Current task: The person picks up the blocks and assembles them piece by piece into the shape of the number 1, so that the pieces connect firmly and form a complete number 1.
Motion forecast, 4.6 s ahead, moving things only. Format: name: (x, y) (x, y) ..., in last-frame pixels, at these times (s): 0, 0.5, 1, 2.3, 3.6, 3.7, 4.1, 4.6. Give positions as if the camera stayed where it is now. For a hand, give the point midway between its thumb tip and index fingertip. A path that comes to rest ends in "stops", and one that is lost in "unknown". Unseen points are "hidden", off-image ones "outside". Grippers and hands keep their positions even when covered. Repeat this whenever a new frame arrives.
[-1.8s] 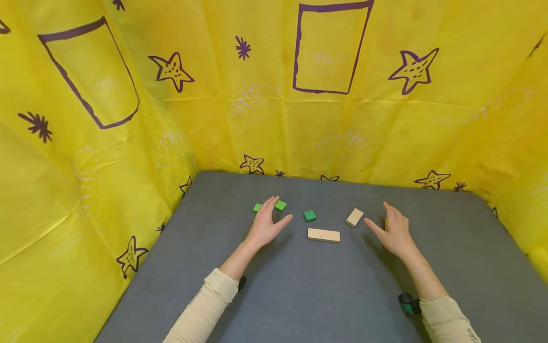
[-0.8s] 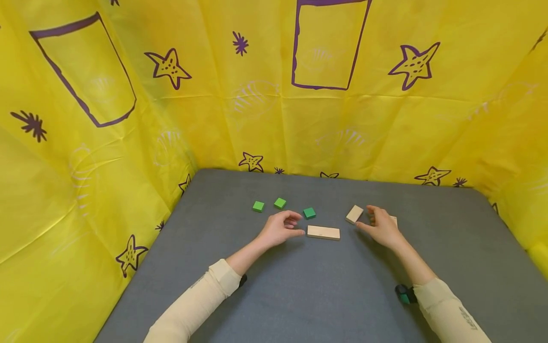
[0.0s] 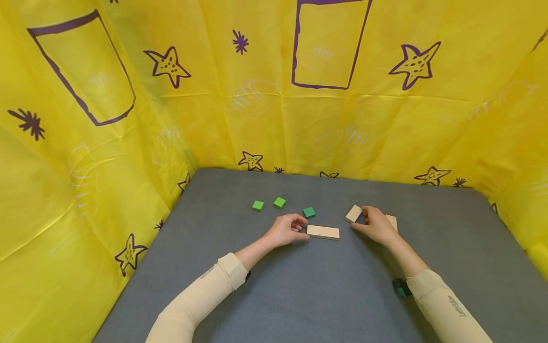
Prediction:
long wooden block: (323, 232) (323, 232) (323, 231) (323, 233) (321, 252) (321, 254) (323, 264) (322, 270)
left hand: (306, 233) (307, 233) (307, 233) (308, 234) (304, 253) (304, 256) (305, 266) (304, 271)

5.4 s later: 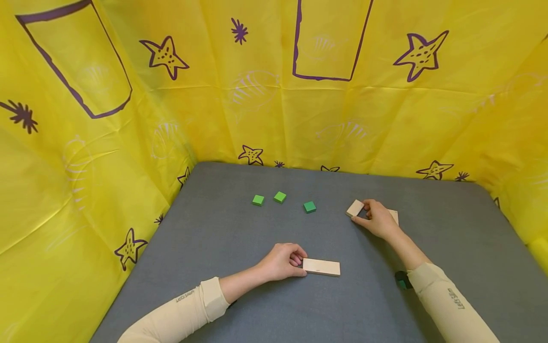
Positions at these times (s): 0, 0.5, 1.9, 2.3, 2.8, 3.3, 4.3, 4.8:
short wooden block: (355, 209) (355, 209) (355, 209) (354, 210) (350, 213) (344, 219) (334, 227) (329, 232)
right hand: (358, 212) (358, 212) (359, 213) (358, 213) (354, 216) (348, 221) (337, 230) (332, 236)

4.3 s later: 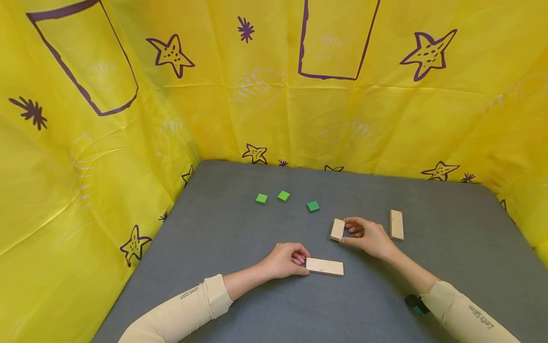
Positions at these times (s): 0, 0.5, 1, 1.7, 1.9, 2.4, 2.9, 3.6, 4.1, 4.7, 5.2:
short wooden block: (337, 230) (332, 235) (329, 239) (326, 244) (326, 245) stops
right hand: (341, 232) (335, 238) (331, 242) (327, 247) (327, 248) (327, 250) (327, 252) (327, 252) (327, 252) (329, 249) (336, 239)

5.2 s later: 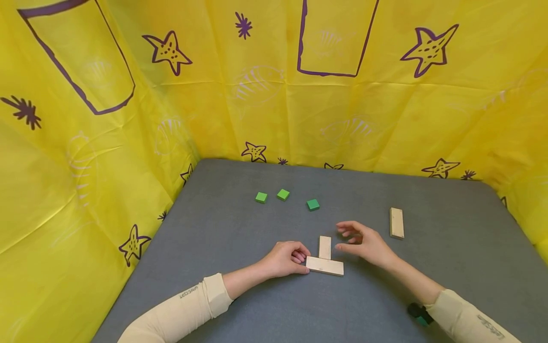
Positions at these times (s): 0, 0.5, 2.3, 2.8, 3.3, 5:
right hand: (335, 238) (350, 228) (398, 212) (404, 213) (403, 216) (397, 224)

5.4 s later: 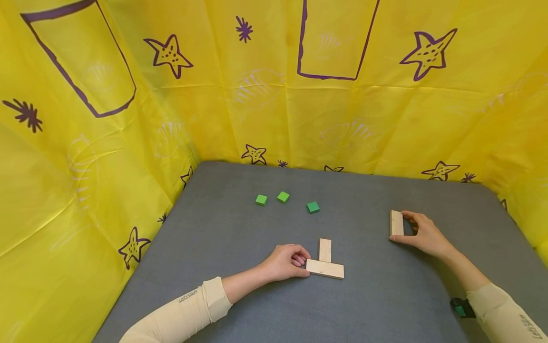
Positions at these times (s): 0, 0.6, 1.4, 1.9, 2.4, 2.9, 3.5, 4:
long wooden block: (396, 224) (394, 222) (381, 219) (370, 220) (362, 222) (353, 223) (344, 224) (335, 223)
right hand: (397, 226) (396, 223) (384, 220) (372, 221) (363, 223) (354, 224) (344, 224) (336, 224)

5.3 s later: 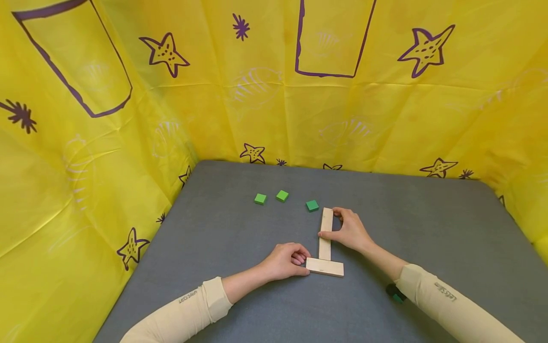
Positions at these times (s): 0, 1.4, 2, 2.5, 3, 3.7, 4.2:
right hand: (324, 223) (329, 216) (335, 210) (334, 205) (330, 200) (323, 198) (319, 200)

